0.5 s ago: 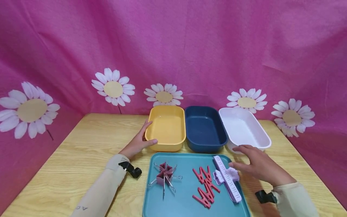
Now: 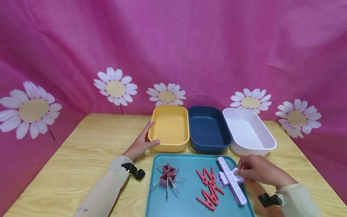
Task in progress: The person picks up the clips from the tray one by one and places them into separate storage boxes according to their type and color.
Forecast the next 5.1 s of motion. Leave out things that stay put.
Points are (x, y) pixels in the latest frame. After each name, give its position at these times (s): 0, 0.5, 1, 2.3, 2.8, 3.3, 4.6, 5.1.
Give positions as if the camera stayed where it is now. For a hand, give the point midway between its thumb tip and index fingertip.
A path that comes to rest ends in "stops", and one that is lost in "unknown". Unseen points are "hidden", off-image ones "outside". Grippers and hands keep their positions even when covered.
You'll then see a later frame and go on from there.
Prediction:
lilac bag sealing clip: (232, 179) (232, 179) (231, 177) (244, 141) (246, 130) (245, 128) (239, 135) (237, 136)
right hand: (234, 171) (234, 169) (234, 167) (249, 134) (251, 124) (252, 123) (242, 132) (241, 133)

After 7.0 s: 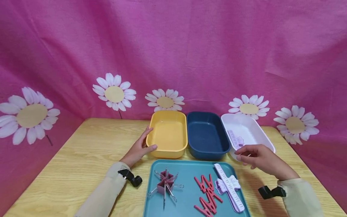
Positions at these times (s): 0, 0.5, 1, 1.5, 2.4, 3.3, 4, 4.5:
lilac bag sealing clip: (229, 186) (229, 186) (229, 186) (229, 186) (230, 186) (231, 184) (229, 181) (227, 171)
right hand: (235, 153) (232, 162) (229, 170) (230, 173) (231, 173) (231, 171) (229, 169) (229, 160)

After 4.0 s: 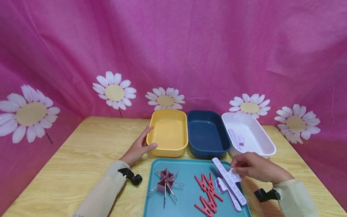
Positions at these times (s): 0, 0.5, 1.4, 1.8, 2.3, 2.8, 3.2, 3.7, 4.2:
lilac bag sealing clip: (230, 180) (227, 170) (234, 153) (240, 141) (247, 129) (250, 130) (249, 133) (251, 138) (250, 142)
right hand: (230, 168) (230, 159) (238, 146) (246, 134) (254, 123) (256, 123) (255, 126) (256, 130) (253, 135)

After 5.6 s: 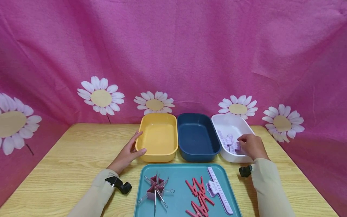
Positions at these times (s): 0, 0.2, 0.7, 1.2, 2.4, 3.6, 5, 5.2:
right hand: (237, 140) (237, 140) (235, 140) (232, 139) (225, 144) (212, 174) (212, 183) (212, 184)

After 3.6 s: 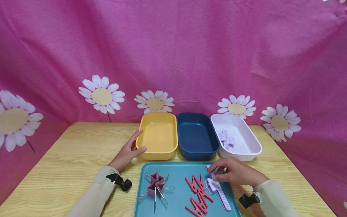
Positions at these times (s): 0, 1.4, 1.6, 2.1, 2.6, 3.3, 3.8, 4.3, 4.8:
lilac bag sealing clip: (218, 187) (217, 192) (217, 193) (219, 195) (218, 189) (216, 182) (214, 176) (216, 163) (225, 142)
right hand: (211, 172) (211, 180) (211, 181) (213, 181) (216, 175) (218, 170) (220, 167) (224, 156) (232, 139)

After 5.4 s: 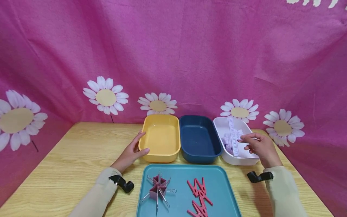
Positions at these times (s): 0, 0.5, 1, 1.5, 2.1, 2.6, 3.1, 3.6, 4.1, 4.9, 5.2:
lilac bag sealing clip: (234, 137) (239, 136) (242, 140) (245, 144) (244, 146) (242, 147) stops
right hand: (240, 136) (245, 135) (248, 135) (251, 139) (249, 141) (247, 142) (248, 141) (247, 140) (248, 140) (247, 140) (244, 137)

